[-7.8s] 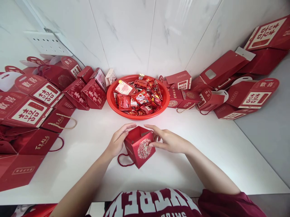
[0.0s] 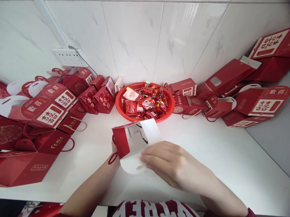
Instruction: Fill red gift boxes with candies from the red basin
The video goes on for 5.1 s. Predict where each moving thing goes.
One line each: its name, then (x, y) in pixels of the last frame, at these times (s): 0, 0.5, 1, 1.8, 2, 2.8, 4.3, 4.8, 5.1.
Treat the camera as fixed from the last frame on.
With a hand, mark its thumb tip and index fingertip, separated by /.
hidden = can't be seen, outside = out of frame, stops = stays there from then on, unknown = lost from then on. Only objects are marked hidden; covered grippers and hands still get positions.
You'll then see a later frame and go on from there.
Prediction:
small red gift box with cord handles: (135, 143) (145, 144) (151, 148) (150, 145) (151, 146) (153, 144) (148, 140) stops
right hand: (151, 165)/(142, 163) (159, 151)/(158, 158) (158, 157)/(155, 156) (160, 144)/(156, 143) (158, 149)/(153, 136) (153, 162)/(161, 127) (149, 156)/(156, 126) stops

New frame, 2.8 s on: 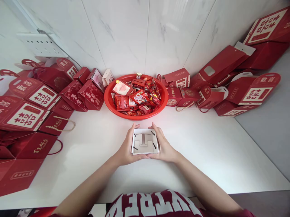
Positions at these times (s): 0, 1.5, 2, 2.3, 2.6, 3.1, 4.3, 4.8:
small red gift box with cord handles: (145, 141) (141, 137) (140, 136) (141, 135) (142, 141) (141, 139) (140, 142) (140, 142)
left hand: (147, 158)/(135, 124) (141, 152)/(137, 128) (141, 149)/(137, 127) (143, 150)/(138, 128) (143, 156)/(138, 129) (142, 153)/(137, 129) (138, 158)/(137, 131) (138, 159)/(137, 131)
right hand: (146, 158)/(153, 123) (142, 153)/(148, 121) (142, 152)/(147, 121) (142, 151)/(148, 120) (143, 154)/(150, 122) (150, 157)/(147, 126) (124, 106)/(115, 99) (127, 119)/(125, 112)

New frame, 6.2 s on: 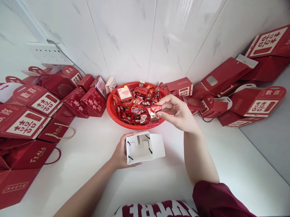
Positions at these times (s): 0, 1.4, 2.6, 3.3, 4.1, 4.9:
small red gift box with cord handles: (140, 148) (141, 149) (140, 149) (140, 151) (140, 151) (144, 153)
red candy packet with gold lettering: (155, 112) (138, 149) stops
red and white wrapped candy: hidden hidden hidden hidden (136, 117) (142, 150)
left hand: (140, 163)/(132, 135) (141, 167)/(138, 137) (141, 168)/(139, 138) (141, 168)/(138, 138) (139, 168)/(133, 137) (143, 170)/(141, 139)
right hand: (158, 114)/(160, 107) (147, 108)/(142, 111) (133, 120)/(135, 116) (141, 114)/(141, 110) (136, 123)/(136, 119) (152, 140)/(146, 136)

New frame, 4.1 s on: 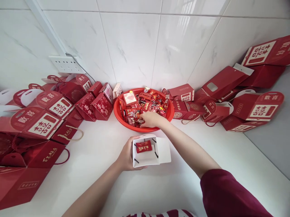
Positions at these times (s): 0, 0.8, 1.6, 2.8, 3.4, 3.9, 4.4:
small red gift box with cord handles: (145, 151) (149, 154) (149, 153) (150, 156) (152, 156) (151, 158) (144, 163)
red and white wrapped candy: (141, 121) (148, 151) (148, 151) (148, 151) hidden hidden hidden
red wrapped candy: hidden hidden (140, 114) (150, 162) hidden hidden hidden
left hand: (145, 168)/(139, 138) (149, 170)/(147, 141) (148, 170)/(147, 141) (132, 164)/(136, 141) (144, 165)/(149, 149) (141, 158)/(145, 141) (145, 166)/(150, 149)
right hand: (141, 125)/(141, 122) (158, 140)/(152, 136) (142, 117)/(136, 114) (183, 153)/(178, 142) (159, 182)/(162, 149) (156, 160)/(164, 138) (151, 173)/(147, 160)

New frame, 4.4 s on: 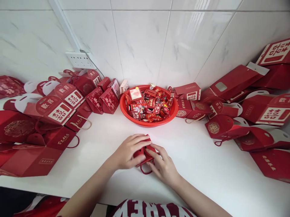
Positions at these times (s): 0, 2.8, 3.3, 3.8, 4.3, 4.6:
small red gift box with cord handles: (223, 127) (220, 124) (184, 141) (155, 153) (157, 148) (155, 146)
left hand: (145, 155)/(151, 141) (133, 132)/(139, 118) (140, 134)/(147, 122) (155, 147)/(160, 149) (154, 146)/(150, 151) (139, 147)/(143, 147)
right hand: (151, 162)/(147, 150) (225, 120)/(231, 116) (204, 134)/(204, 137) (165, 156)/(165, 161) (172, 146)/(169, 150) (171, 148)/(165, 151)

